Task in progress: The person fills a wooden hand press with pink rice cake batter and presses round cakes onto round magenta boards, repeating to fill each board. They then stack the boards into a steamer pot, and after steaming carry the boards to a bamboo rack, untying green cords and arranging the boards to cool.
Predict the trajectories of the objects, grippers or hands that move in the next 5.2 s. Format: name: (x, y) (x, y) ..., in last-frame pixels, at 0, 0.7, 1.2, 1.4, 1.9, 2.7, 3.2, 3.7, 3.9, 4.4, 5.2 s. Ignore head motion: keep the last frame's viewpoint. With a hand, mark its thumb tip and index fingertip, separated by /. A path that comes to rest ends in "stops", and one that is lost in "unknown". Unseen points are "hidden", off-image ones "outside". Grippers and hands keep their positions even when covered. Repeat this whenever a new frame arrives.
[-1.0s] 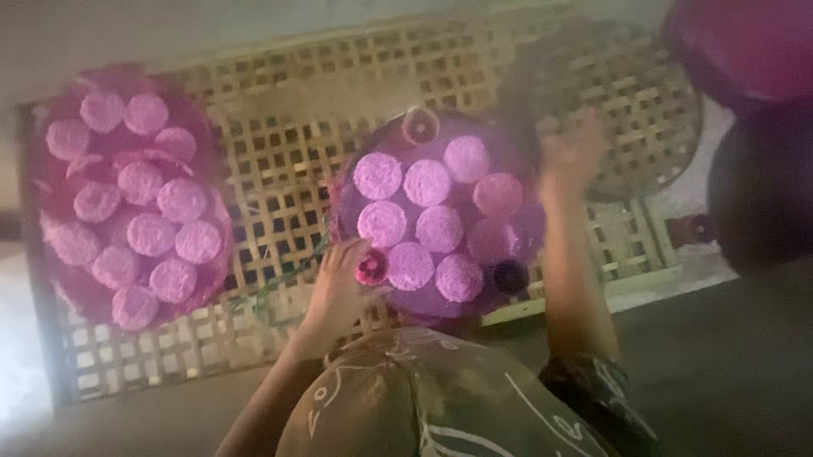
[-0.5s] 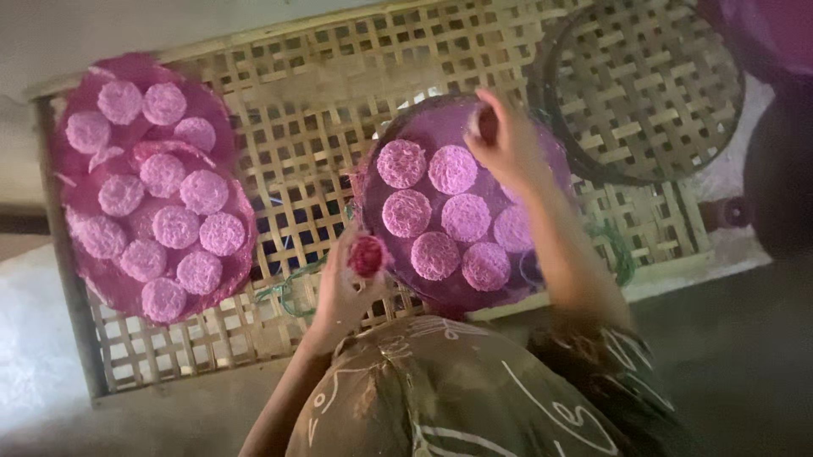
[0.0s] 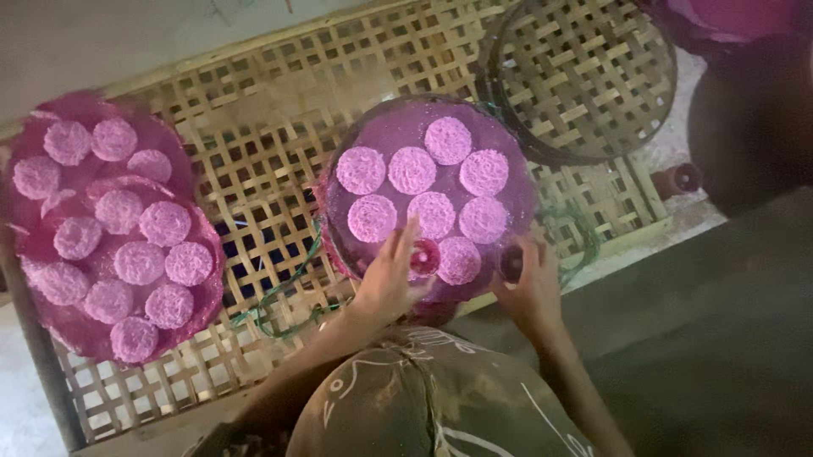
magenta sheet with pink rice cakes: (429, 203) (429, 203) (429, 203) (428, 195) (428, 187) (326, 190) (127, 304) (129, 323) stops
round woven bamboo tray: hidden hidden hidden hidden hidden hidden (385, 200) (411, 206) (420, 200) (482, 116) (596, 66)
small pale-rimmed spacer cup: (512, 261) (707, 174) (697, 168) stops
left hand: (431, 279)/(410, 216) (355, 247)/(331, 204) (343, 225)/(327, 203) (347, 212)/(339, 205) (329, 173)/(319, 162) (199, 229)/(187, 216) outside (241, 280)/(240, 261) (309, 245)/(308, 225) (335, 202)/(333, 186) (368, 212)/(343, 192)
right hand: (493, 274)/(511, 234) (681, 158)/(741, 143) (568, 140)/(581, 124) (507, 132)/(514, 118) (507, 130)/(515, 121) (381, 112)/(387, 115) (131, 206)/(118, 191) (458, 186)/(469, 172) (513, 176)/(530, 162) (614, 119)/(600, 117) (421, 123)/(439, 71)

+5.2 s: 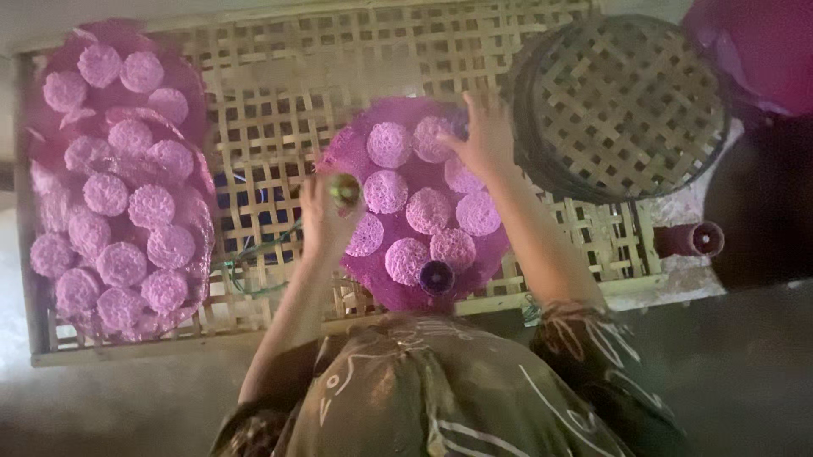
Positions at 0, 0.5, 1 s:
small green spacer cup: (343, 190) (442, 280) hidden
small blue spacer cup: (457, 126) (478, 202) (486, 296)
left hand: (366, 205)/(346, 180) (435, 310)/(445, 260) (448, 328)/(448, 261)
right hand: (438, 129)/(467, 82) (479, 199)/(473, 177) (476, 311)/(489, 264)

